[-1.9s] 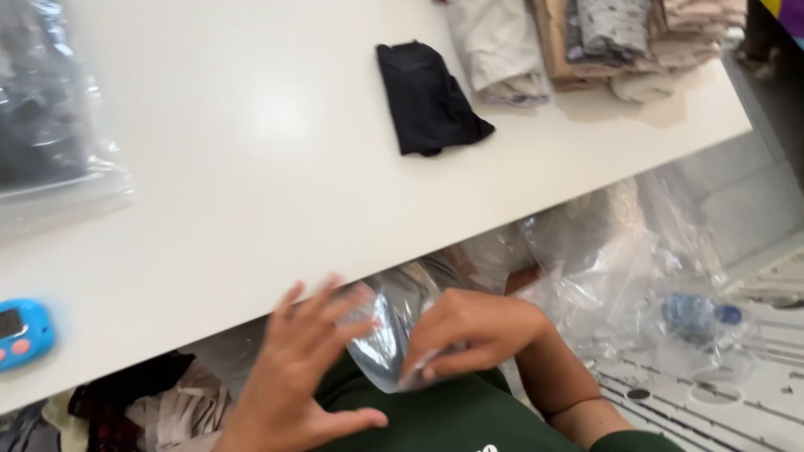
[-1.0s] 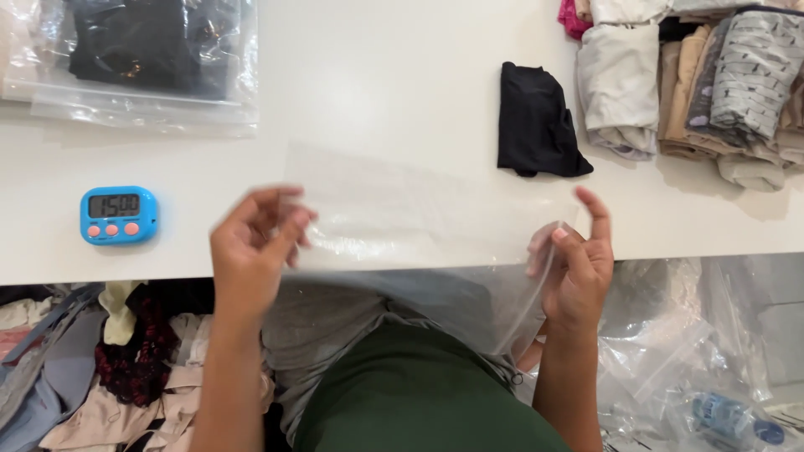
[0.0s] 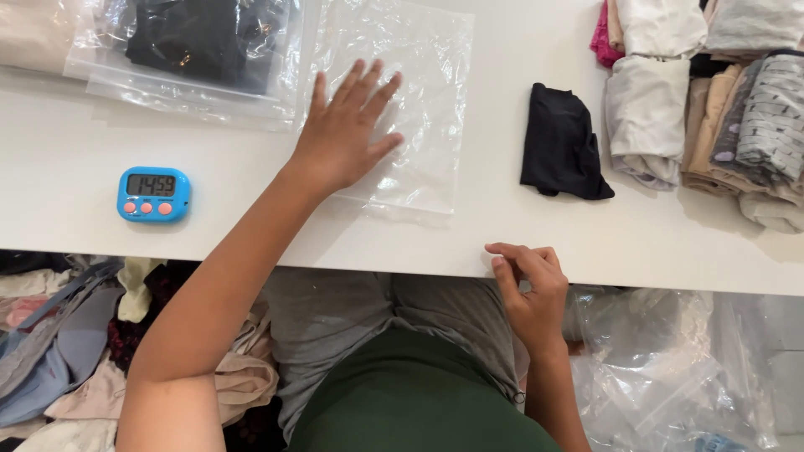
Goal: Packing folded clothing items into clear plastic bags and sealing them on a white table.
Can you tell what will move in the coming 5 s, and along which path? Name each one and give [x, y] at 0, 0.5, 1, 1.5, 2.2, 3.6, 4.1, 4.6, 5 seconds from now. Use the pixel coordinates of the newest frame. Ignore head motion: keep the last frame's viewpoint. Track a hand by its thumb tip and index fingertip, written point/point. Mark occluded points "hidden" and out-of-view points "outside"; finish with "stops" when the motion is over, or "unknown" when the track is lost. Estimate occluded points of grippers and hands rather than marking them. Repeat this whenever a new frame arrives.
clear plastic zip bag: [389, 107] [388, 84] [400, 79] [404, 72] [396, 76] [387, 87] [387, 87] [375, 92] [404, 144]
grey patterned underwear with black waistband: [776, 116] [776, 116] [776, 116] [776, 116] outside [472, 273] [473, 282] [503, 271] [483, 281]
left hand: [400, 135]/[398, 74] [407, 124]/[403, 67] [433, 108]/[424, 53] [436, 108]/[424, 54] [431, 107]/[418, 55] [482, 260]/[498, 246] [431, 225]/[427, 210] [345, 184]/[341, 185] [423, 251]/[418, 248]
right hand: [498, 257]/[488, 251] [508, 260]/[496, 258] [549, 255]/[538, 250] [774, 136]/outside outside [505, 282]/[533, 219] [495, 276]/[483, 241] [525, 264]/[510, 237] [494, 278]/[475, 243]

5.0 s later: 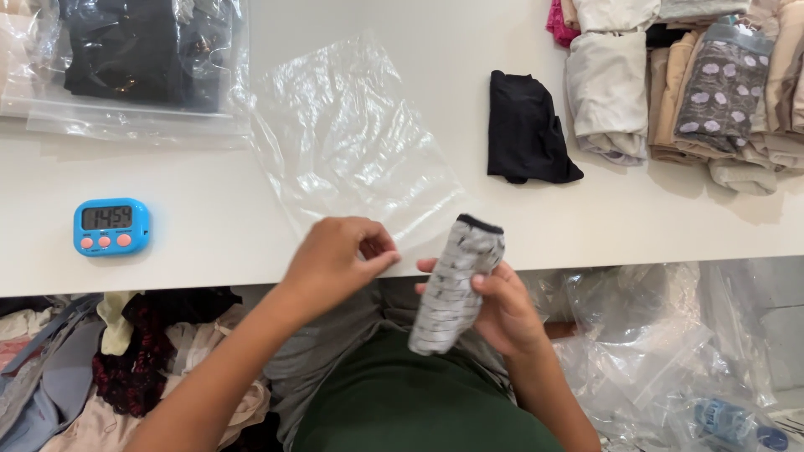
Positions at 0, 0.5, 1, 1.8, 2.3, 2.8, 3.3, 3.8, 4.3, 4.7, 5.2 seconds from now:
clear plastic zip bag: [356, 157] [367, 175] [366, 185] [361, 155] [355, 156] [382, 176] [374, 179] [374, 180] [375, 149] [388, 136] [392, 132]
grey patterned underwear with black waistband: [455, 285] [429, 284] [424, 286] [460, 274] [437, 267] [421, 197] [399, 189] [374, 181] [319, 101] [317, 84] [317, 84]
grey polka-dot underwear: [725, 85] [725, 85] [725, 85] [725, 85] [725, 85] [725, 85] [725, 85] [725, 85] [725, 85] [725, 85] [744, 79]
left hand: [394, 259]/[390, 256] [407, 249]/[408, 261] [402, 243]/[407, 253] [373, 267]/[399, 246] [359, 274]/[394, 213] [385, 305]/[462, 258] [380, 305]/[457, 259] [387, 305]/[462, 264] [381, 280]/[449, 235] [359, 270]/[420, 214] [367, 271]/[417, 215]
right hand: [467, 280]/[446, 246] [443, 295]/[441, 262] [442, 291]/[438, 267] [475, 262]/[511, 221] [463, 272]/[456, 231] [427, 216]/[439, 160] [406, 219]/[409, 166] [379, 265]/[359, 213] [335, 179]/[318, 136] [595, 168]/[582, 143] [734, 121]/[778, 82]

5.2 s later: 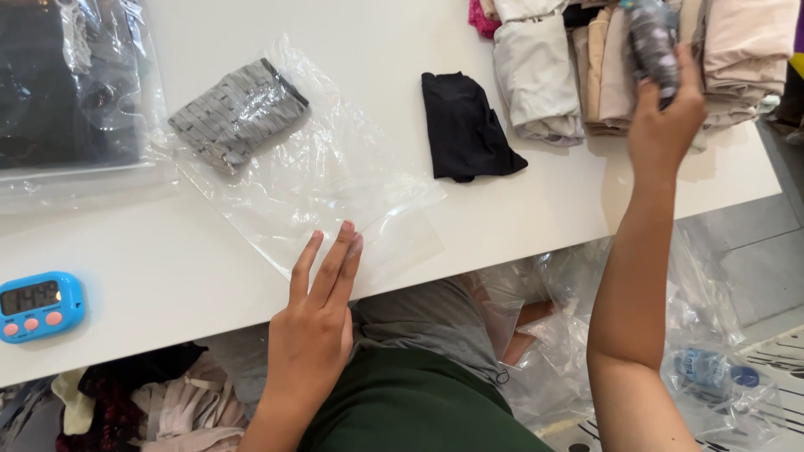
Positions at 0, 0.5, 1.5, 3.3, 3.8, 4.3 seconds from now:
clear plastic zip bag: [308, 163] [303, 166] [302, 171] [311, 164] [308, 154] [309, 145]
grey polka-dot underwear: [653, 48] [664, 68] [426, 208] [301, 153] stops
left hand: [321, 302]/[360, 237] [324, 304]/[355, 238] [365, 282]/[395, 208] [354, 268]/[370, 231] [355, 259]/[370, 221] [357, 255]/[371, 217]
right hand: [652, 89]/[684, 46] [671, 91]/[683, 67] [406, 272]/[396, 235] outside unknown

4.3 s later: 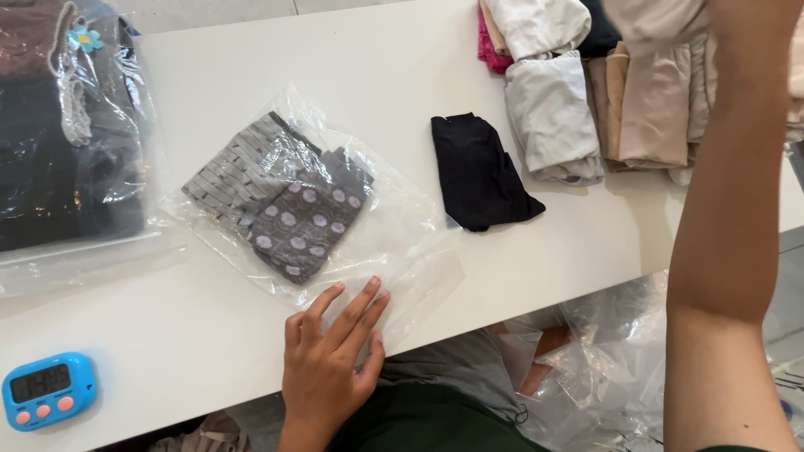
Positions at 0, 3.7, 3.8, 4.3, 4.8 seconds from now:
white and pink floral underwear: hidden [520, 3] [457, 25] [439, 63] [500, 68]

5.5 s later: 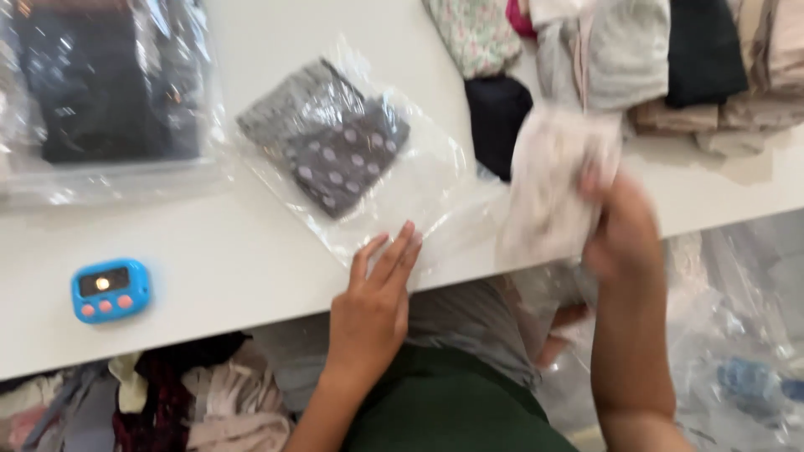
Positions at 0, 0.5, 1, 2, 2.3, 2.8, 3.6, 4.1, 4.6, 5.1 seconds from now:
clear plastic zip bag: [364, 163] [362, 160] [359, 164] [373, 171] [371, 175] [368, 175] [373, 194] [373, 214] [362, 213] [357, 215]
grey patterned underwear with black waistband: [299, 107] [299, 107] [299, 107] [299, 107] [299, 107] [299, 107] [299, 142] [288, 221] [276, 233] [277, 239]
grey polka-dot underwear: [349, 157] [349, 157] [349, 157] [349, 157] [349, 157] [349, 157] [361, 177] [360, 208] [361, 213] [359, 217]
green floral underwear: [475, 28] [475, 28] outside [436, 197] [420, 211] [403, 207] [417, 205] [425, 198] [419, 193] [414, 195]
white and pink floral underwear: [557, 186] [526, 106] stops
left hand: [390, 284]/[420, 237] [390, 279]/[418, 237] [395, 282]/[416, 240] [407, 301]/[461, 238] [403, 302]/[456, 240] [411, 301]/[470, 246] [355, 182]/[307, 124] [365, 226]/[330, 157] [381, 224]/[348, 154] [384, 237]/[349, 163]
right hand: [579, 176]/[564, 156] [527, 39]/[522, 31] outside [446, 222]/[441, 196] [464, 239]/[465, 210] [403, 243]/[390, 204] [471, 225]/[479, 220] [475, 170]/[475, 181] [362, 204]/[352, 148] [362, 211]/[356, 157]

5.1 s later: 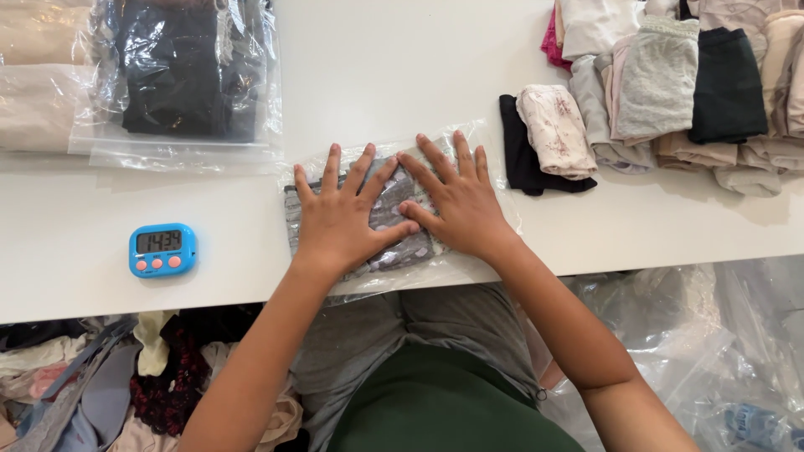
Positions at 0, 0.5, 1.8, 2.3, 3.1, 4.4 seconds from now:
grey polka-dot underwear: [393, 216] [393, 218] [377, 209] stops
green floral underwear: [450, 198] [450, 200] [453, 221] stops
left hand: [420, 232]/[394, 163] [416, 260]/[396, 167] [487, 232]/[494, 168] [485, 233]/[492, 157] [483, 234]/[487, 153] [490, 227]/[486, 151]
right hand: [401, 207]/[400, 159] [391, 232]/[394, 172] [510, 193]/[514, 180] [492, 154]/[497, 146] [495, 147]/[489, 153] [496, 153]/[489, 157]

